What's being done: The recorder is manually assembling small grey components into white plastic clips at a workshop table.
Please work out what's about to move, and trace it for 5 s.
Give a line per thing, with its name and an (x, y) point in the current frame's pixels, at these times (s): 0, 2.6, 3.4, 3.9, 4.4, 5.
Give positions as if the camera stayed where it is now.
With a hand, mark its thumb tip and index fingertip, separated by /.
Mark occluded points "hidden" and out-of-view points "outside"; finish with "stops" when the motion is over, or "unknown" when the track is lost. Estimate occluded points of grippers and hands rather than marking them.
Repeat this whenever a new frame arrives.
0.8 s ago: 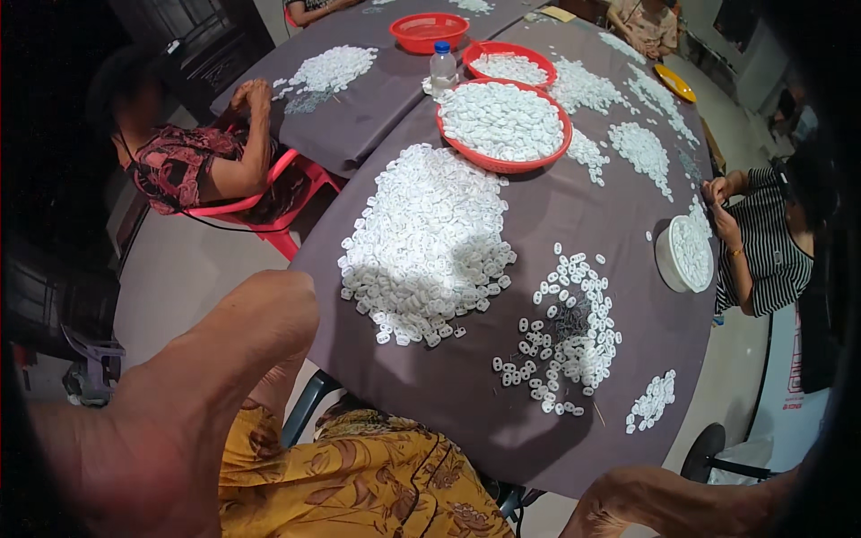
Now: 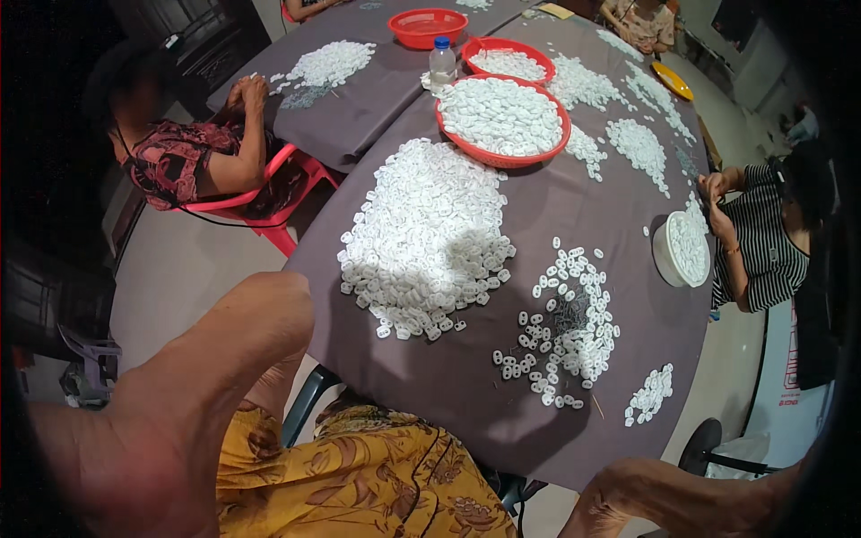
right hand: (739, 532)/(747, 525) (724, 478)/(753, 438) (522, 356)/(522, 353) (531, 353)/(532, 344) (543, 344)/(537, 346) (544, 348)/(537, 354)

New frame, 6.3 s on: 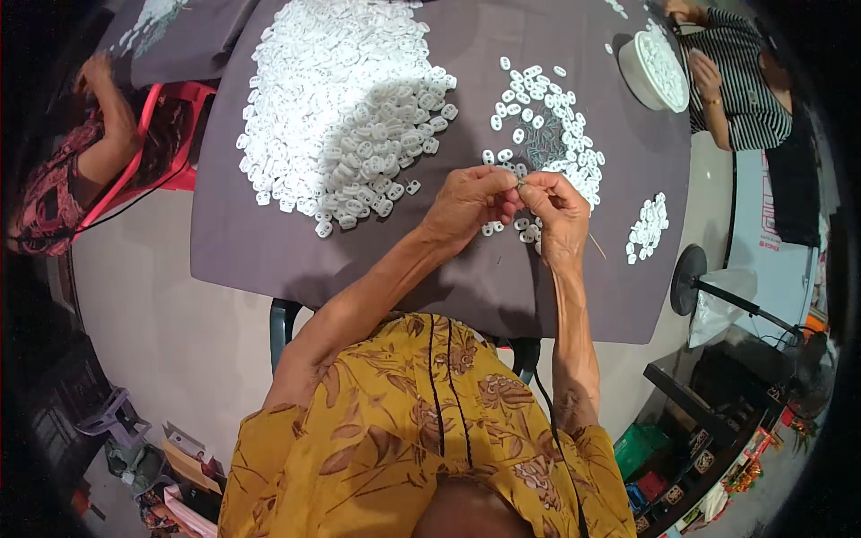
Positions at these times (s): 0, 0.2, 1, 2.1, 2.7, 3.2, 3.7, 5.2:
left hand: (509, 176)/(516, 188) (511, 178)/(516, 189) (514, 196)/(512, 206) (516, 186)/(516, 194) (526, 187)/(528, 193) stops
right hand: (525, 188)/(524, 183) (527, 189)/(524, 184) (528, 199)/(525, 207) (532, 188)/(530, 198) (547, 182)/(537, 202) (542, 181)/(534, 199) (546, 180)/(535, 190) (538, 183)/(531, 192)

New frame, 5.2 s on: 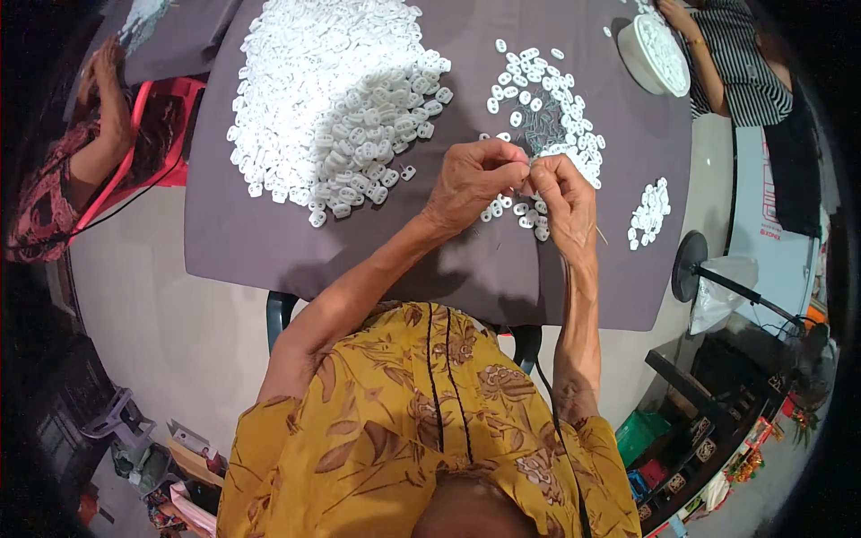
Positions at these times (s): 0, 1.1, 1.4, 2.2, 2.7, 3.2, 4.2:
small grey metal spring: (530, 164) (522, 169) (531, 166) (516, 197) (531, 196) (529, 187) (573, 157)
white plastic clip half: (503, 137) (503, 137) (503, 137) (503, 137) (503, 137) (506, 137) (567, 150)
left hand: (524, 170)/(527, 171) (517, 169)/(517, 173) (513, 168)/(513, 172) (507, 196)/(506, 200) (492, 157)/(493, 150) (491, 155)/(488, 149) (560, 149)/(562, 152)
right hand: (538, 167)/(530, 176) (531, 176)/(531, 177) (538, 174)/(539, 175) (526, 204)/(525, 204) (539, 199)/(537, 198) (536, 190)/(535, 190) (585, 163)/(585, 154)

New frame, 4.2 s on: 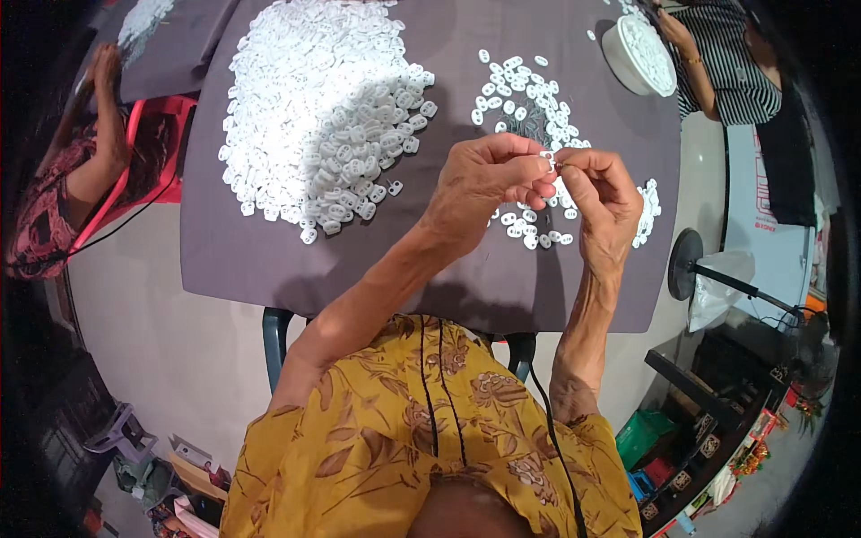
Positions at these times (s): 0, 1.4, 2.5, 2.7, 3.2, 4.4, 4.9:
white plastic clip half: (548, 160) (550, 158) (548, 166) (547, 166) (548, 169) (548, 175) (548, 177)
left hand: (542, 159)/(546, 161) (547, 165)/(553, 163) (536, 159)/(545, 163) (535, 155)/(545, 162) (542, 168)/(544, 159) (544, 181)/(545, 179) (543, 182)/(545, 179)

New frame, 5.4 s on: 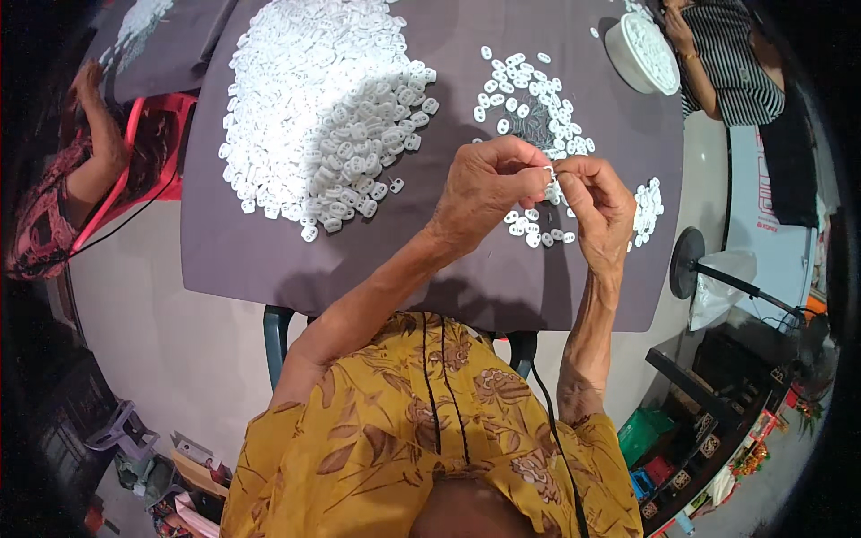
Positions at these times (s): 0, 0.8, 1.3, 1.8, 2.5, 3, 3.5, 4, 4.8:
small grey metal spring: (556, 174) (546, 161) (539, 156) hidden hidden hidden hidden hidden hidden
white plastic clip half: (549, 175) (541, 162) (533, 152) (474, 108) (471, 110) (528, 138) (536, 137) (542, 140) (546, 136)
white plastic clip half: hidden hidden hidden hidden (501, 144) (558, 133) (556, 146) (564, 133) (570, 131)
left hand: (545, 180)/(547, 175) (537, 165)/(539, 164) (531, 156)/(533, 151) (475, 113)/(478, 114) (474, 113)/(476, 114) (532, 143)/(538, 144) (541, 147)/(545, 147) (547, 147)/(551, 149) (549, 145)/(550, 142)
right hand: (565, 177)/(558, 170) (555, 165)/(552, 160) (547, 164)/(544, 158) (543, 153)/(538, 146) (512, 146)/(513, 141) (572, 139)/(562, 114) (559, 156)/(553, 125) (577, 135)/(563, 119) (578, 141)/(572, 117)

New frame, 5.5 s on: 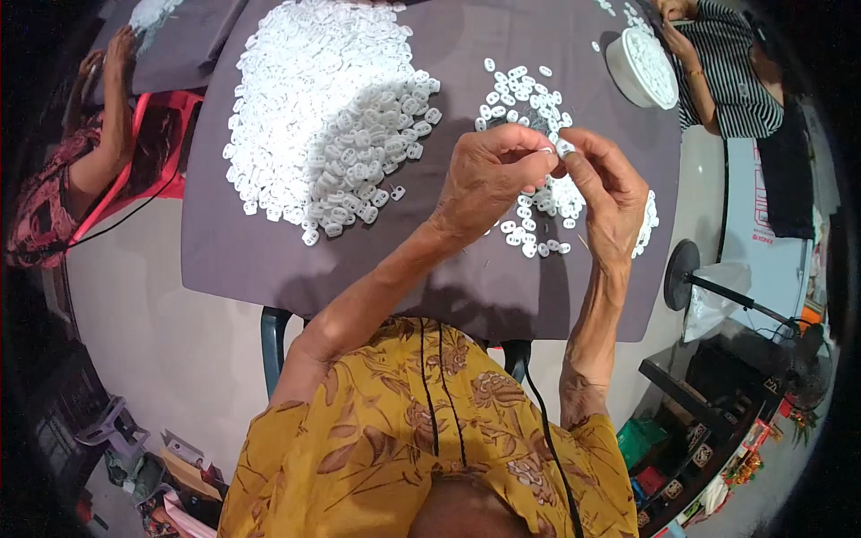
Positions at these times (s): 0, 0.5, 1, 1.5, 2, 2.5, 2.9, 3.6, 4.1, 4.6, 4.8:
white plastic clip half: (545, 151) (550, 152) (549, 154) (546, 162) (543, 170) (539, 174) (531, 191) hidden hidden hidden hidden
white plastic clip half: (564, 148) (561, 153) (554, 156) (549, 165) (547, 171) (541, 175) (533, 192) hidden hidden hidden hidden
left hand: (549, 161)/(551, 157) (549, 163)/(553, 154) (544, 152)/(547, 160) (545, 149)/(547, 165) (545, 155)/(547, 168) (538, 160)/(539, 170) (528, 177)/(532, 187) (359, 95)/(357, 85) (476, 169)/(478, 163) (483, 176)/(482, 170) (488, 168)/(485, 163)
right hand: (573, 158)/(568, 136) (566, 165)/(564, 141) (542, 170)/(553, 144) (537, 173)/(551, 149) (532, 176)/(550, 160) (532, 180)/(547, 169) (527, 196)/(545, 197) (519, 180)/(518, 167) (526, 185)/(527, 179) (511, 165)/(510, 163) (514, 166)/(515, 166)

